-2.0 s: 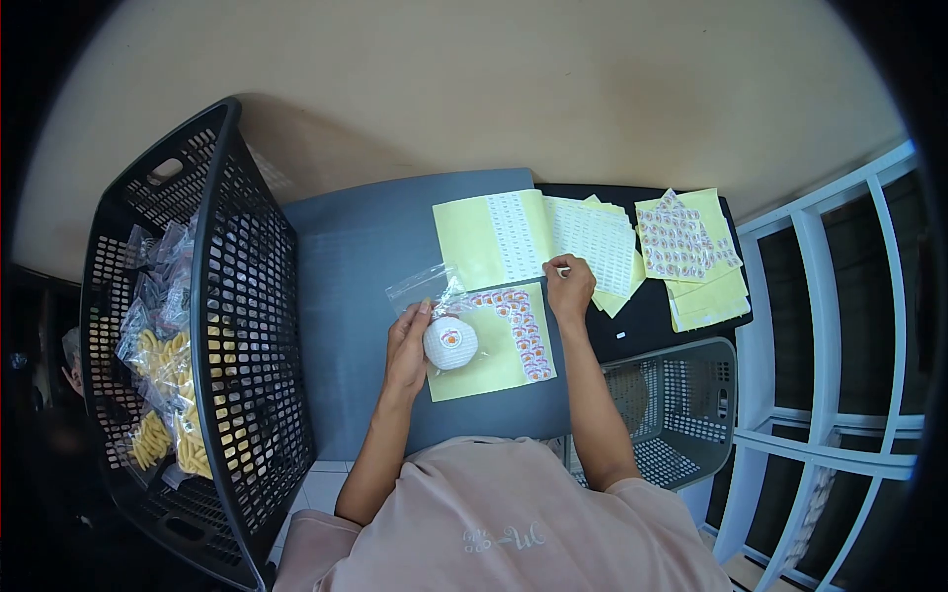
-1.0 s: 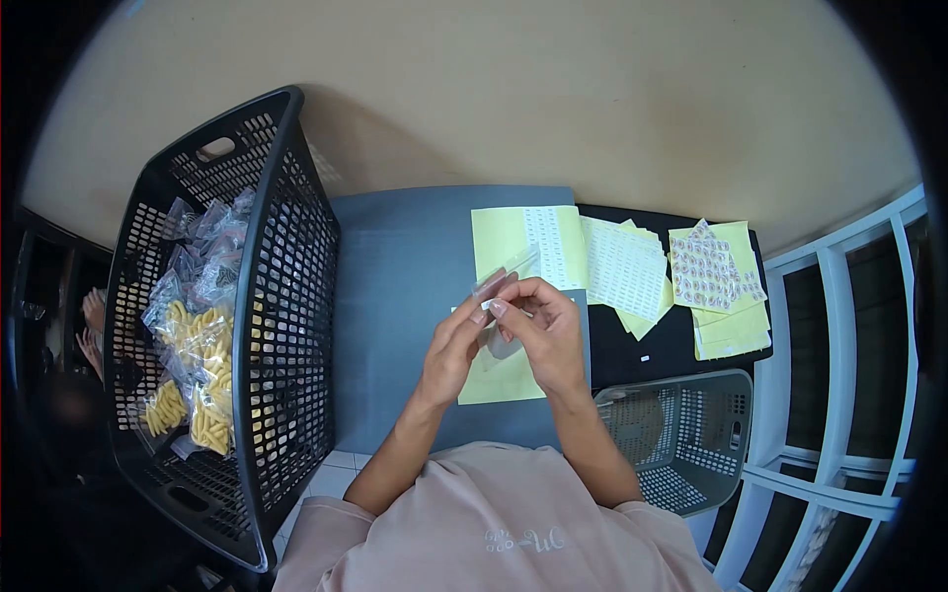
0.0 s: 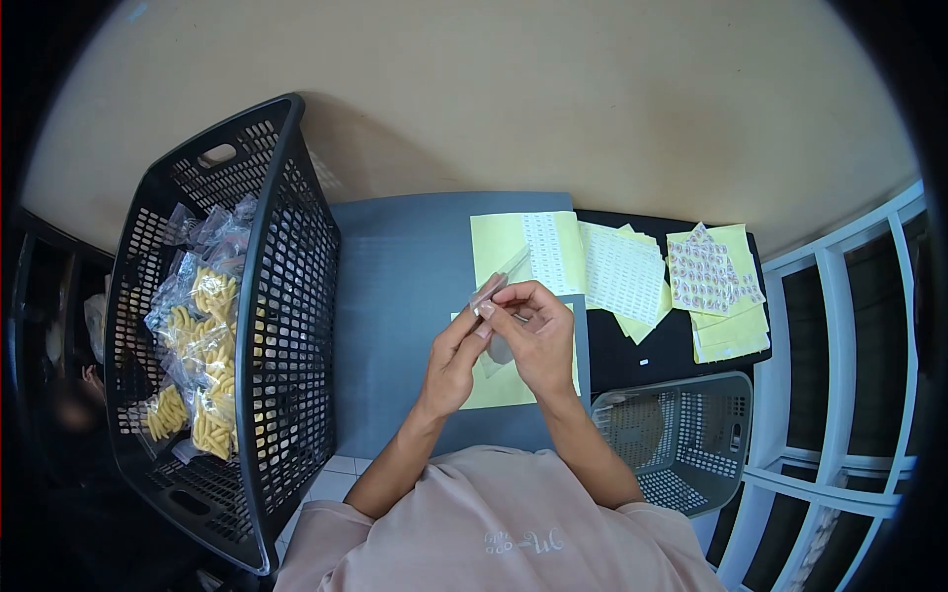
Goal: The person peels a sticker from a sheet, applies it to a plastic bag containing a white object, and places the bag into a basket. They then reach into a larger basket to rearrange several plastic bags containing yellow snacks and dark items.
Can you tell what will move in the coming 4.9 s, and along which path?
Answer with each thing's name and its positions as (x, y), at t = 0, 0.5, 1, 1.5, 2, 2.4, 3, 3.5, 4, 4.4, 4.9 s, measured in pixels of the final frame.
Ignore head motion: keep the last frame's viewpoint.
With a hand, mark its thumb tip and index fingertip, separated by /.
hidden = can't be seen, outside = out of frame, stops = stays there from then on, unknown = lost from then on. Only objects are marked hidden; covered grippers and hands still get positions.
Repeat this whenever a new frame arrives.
bag of white discs with a logo sticker: (498, 329) (494, 337) (500, 335) (498, 367) (489, 412) (471, 474) (483, 564) (630, 522) (635, 419) (618, 401) (621, 402)
left hand: (482, 327)/(491, 285) (471, 332)/(490, 289) (479, 326)/(498, 293) (450, 327)/(480, 304) (436, 357)/(467, 354) (430, 406)/(460, 401) (463, 510)/(485, 504) (603, 523)/(607, 501) (575, 506)/(569, 498) (562, 512)/(556, 507) (557, 516)/(552, 510)
right hand: (489, 305)/(494, 301) (488, 306)/(493, 298) (491, 320)/(498, 304) (554, 315)/(567, 300) (500, 403)/(498, 393) (482, 479)/(482, 451) (482, 552)/(486, 538) (617, 527)/(621, 511) (632, 425)/(633, 417) (619, 406)/(622, 400) (615, 410)/(622, 402)

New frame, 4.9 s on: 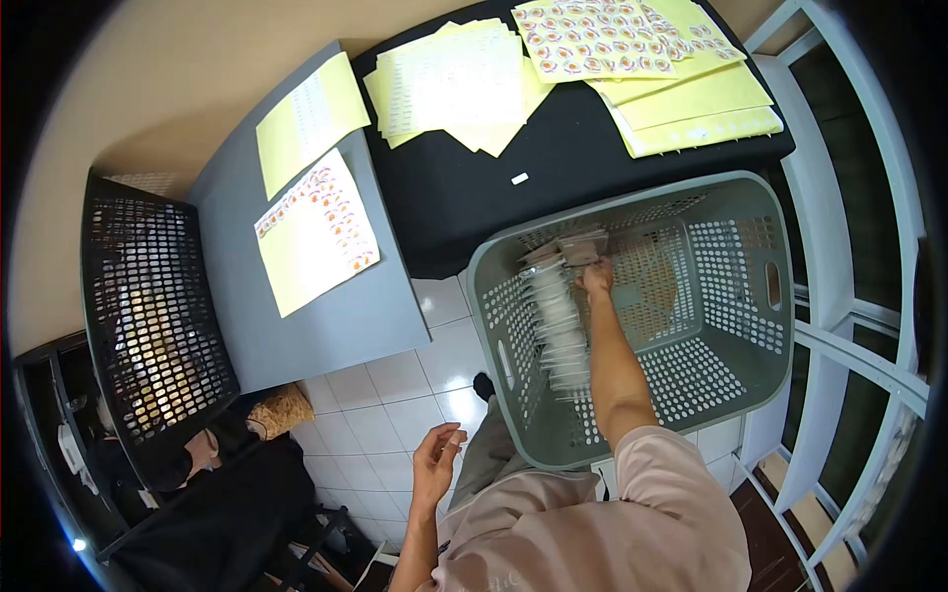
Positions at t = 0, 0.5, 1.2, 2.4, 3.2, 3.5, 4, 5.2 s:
bag of yellow snacks: hidden hidden (110, 462) (174, 405) hidden hidden (147, 343) (200, 354)
left hand: (457, 436)/(458, 427) (415, 430)/(424, 416) (185, 559)/(176, 540) (92, 432)/(90, 428) (80, 402)/(82, 396) (81, 395)/(83, 389) (76, 402)/(83, 405) (87, 398)/(89, 390)
right hand: (586, 266)/(598, 253) (606, 301)/(601, 296) (432, 320)/(439, 313) (160, 406)/(153, 397) (166, 402)/(164, 399) (163, 389)/(166, 384) (152, 402)/(152, 398) (174, 416)/(177, 410)

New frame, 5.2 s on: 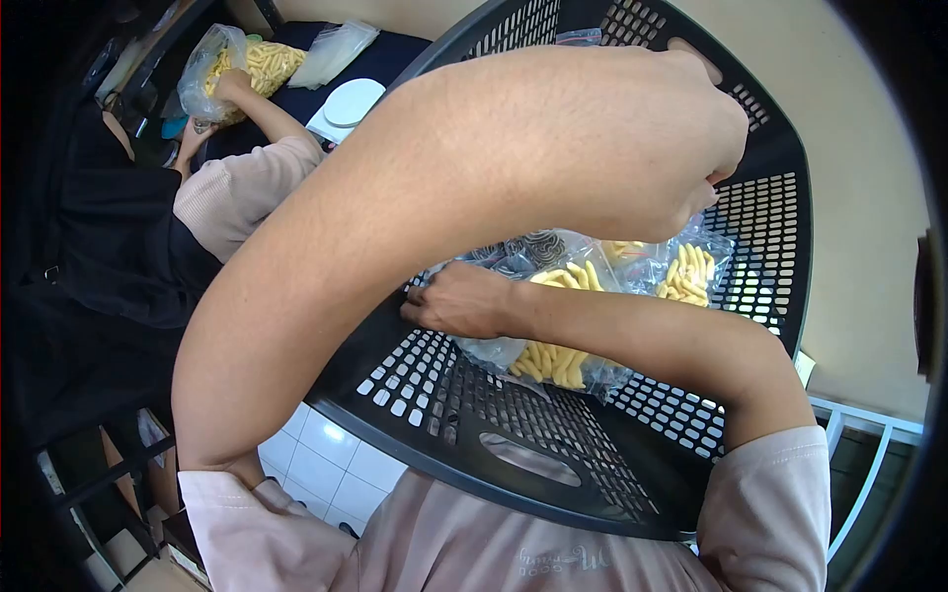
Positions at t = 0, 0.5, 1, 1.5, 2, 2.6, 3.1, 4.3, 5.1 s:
clear bag of white discs: hidden (552, 300) (858, 294) (731, 271) (739, 275) hidden hidden hidden hidden
bag of yellow snacks: (687, 275) (687, 275) (687, 275) (687, 275) (673, 305) (649, 371) (675, 339) stops
bag of yellow snacks: (570, 283) (570, 283) (570, 283) (570, 283) (585, 346) (571, 366) (631, 377) stops
bag of dark striped snacks: hidden hidden (768, 218) (699, 207) (750, 213) (750, 213) (750, 213) (724, 193) (717, 194)
left hand: (674, 181)/(666, 173) (689, 147)/(677, 139) (723, 200)/(707, 182) (674, 197)/(688, 179) (596, 279)/(594, 255) (620, 334)/(620, 319) (641, 273)/(630, 261) (655, 202)/(655, 187) (650, 211)/(668, 189)
right hand: (430, 316)/(440, 310) (585, 284)/(565, 273) (883, 286)/(880, 271) (738, 261)/(735, 255) (771, 239)/(778, 230) (809, 278)/(794, 290) stops

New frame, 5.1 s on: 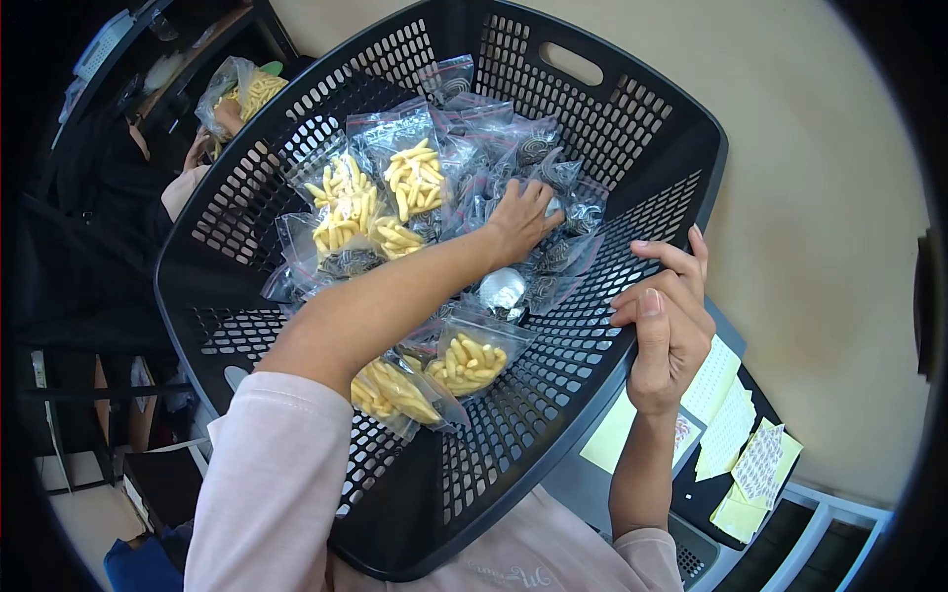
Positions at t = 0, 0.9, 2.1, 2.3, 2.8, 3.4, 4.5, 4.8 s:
clear bag of white discs: (502, 290) (533, 255) (667, 301) (655, 301) (677, 373) stops
bunch of bags of white discs: hidden hidden hidden hidden hidden (527, 157) (521, 163) (508, 95)
bag of yellow snacks: (415, 178) (415, 178) (415, 178) (415, 178) (415, 178) (415, 178) (432, 192) (437, 197)
left hand: (531, 238)/(558, 214) (500, 303)/(525, 271) (516, 196)/(542, 161) (501, 235)/(534, 229) (562, 197)/(567, 183) (513, 167)/(516, 165) (485, 178)/(488, 161) (493, 109)/(490, 91)
right hand: (643, 291)/(623, 319) (638, 291)/(624, 321) (672, 295)/(690, 291) (661, 294)/(675, 289) (749, 275)/(756, 256) (647, 268)/(637, 280) (641, 280)/(644, 293) (644, 271)/(652, 280)

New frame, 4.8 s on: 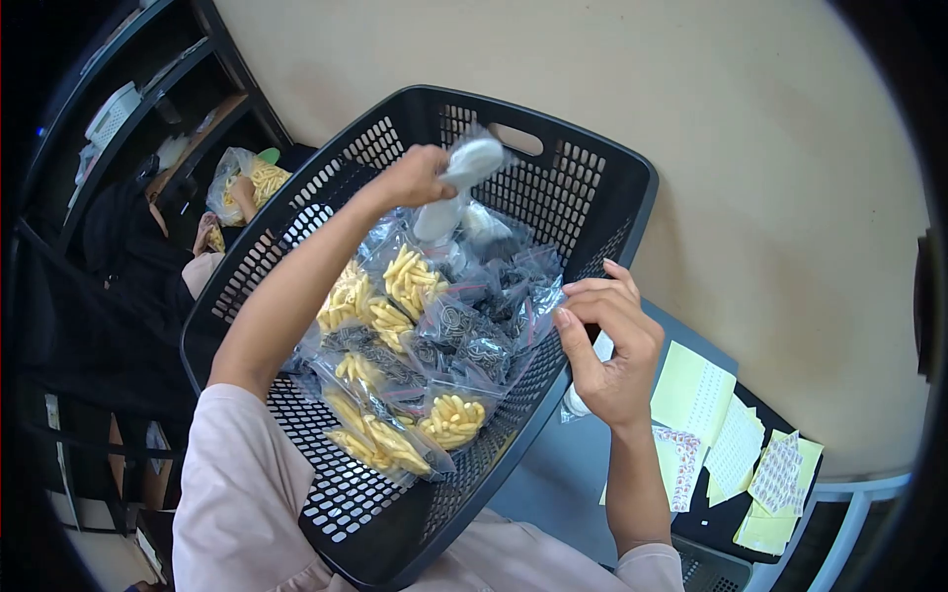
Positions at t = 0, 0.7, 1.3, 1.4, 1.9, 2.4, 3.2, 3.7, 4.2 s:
bunch of bags of white discs: (461, 181) (692, 248) (631, 341) (625, 341) (615, 346) (613, 349) (613, 349) hidden hidden
clear bag of white discs: hidden hidden hidden hidden hidden (476, 166) (691, 331) (622, 351) (616, 350)
left hand: (450, 195)/(447, 179) (534, 161)/(535, 175) (453, 265)/(462, 246) (452, 271)/(461, 249) (458, 260)/(462, 251) (463, 157)/(468, 139) (452, 273)/(469, 249) (461, 266)/(473, 250) (445, 267)/(459, 257)
right hand: (560, 315)/(569, 321) (753, 263)/(753, 248) (634, 343)/(648, 334) (619, 348)/(641, 337) (601, 354)/(632, 330) (700, 266)/(724, 246) (703, 328)/(725, 314) (599, 356)/(625, 339) (587, 366)/(614, 349)

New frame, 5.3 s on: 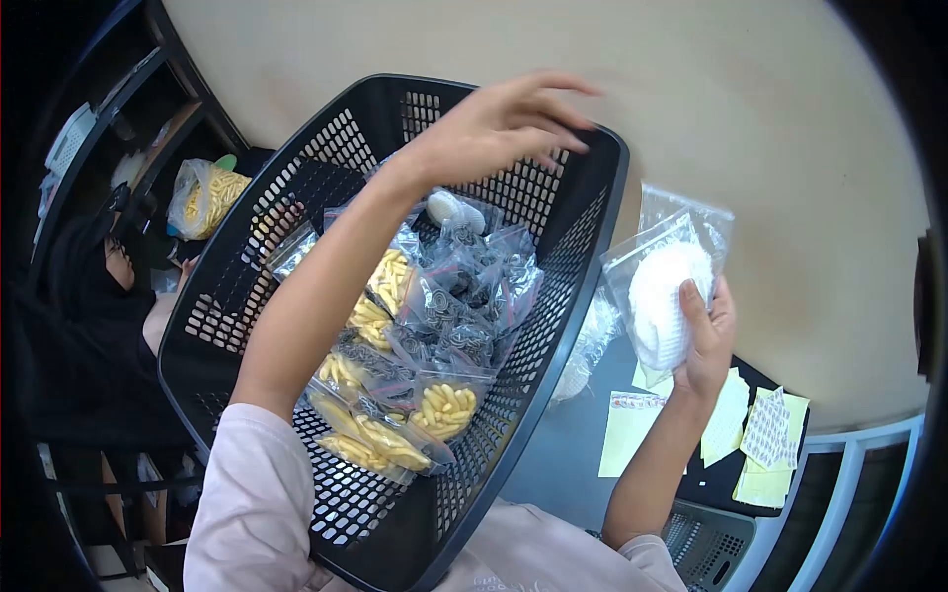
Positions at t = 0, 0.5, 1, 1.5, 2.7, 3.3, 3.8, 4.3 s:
yellow sheet of logo stickers: (634, 434) (634, 434) (634, 434) (634, 434) (653, 436) (671, 346) stops
pair of bags of white discs: (667, 290) (597, 327) (592, 333) hidden hidden hidden hidden hidden
bunch of bags of white discs: (456, 212) (460, 218) (475, 116) (699, 269) (601, 335) (606, 325) stops
bag of yellow snacks: (391, 277) (391, 277) (391, 277) (391, 277) (449, 328) (458, 339) stops
bag of yellow snacks: (297, 273) (297, 273) (297, 273) (297, 273) (297, 273) (297, 273) (310, 253) (393, 252)
left hand: (544, 151)/(591, 113) (444, 223)/(461, 203) (462, 127)/(456, 99) (581, 174)/(587, 182) (409, 227)/(386, 230) (468, 274)/(441, 252) (467, 233)/(466, 225) (405, 270)/(378, 230)
right hand: (683, 288)/(687, 255) (613, 318)/(603, 322) (653, 295)/(666, 287) (708, 297)/(736, 252) (589, 336)/(591, 328) (580, 342)/(578, 337) stops

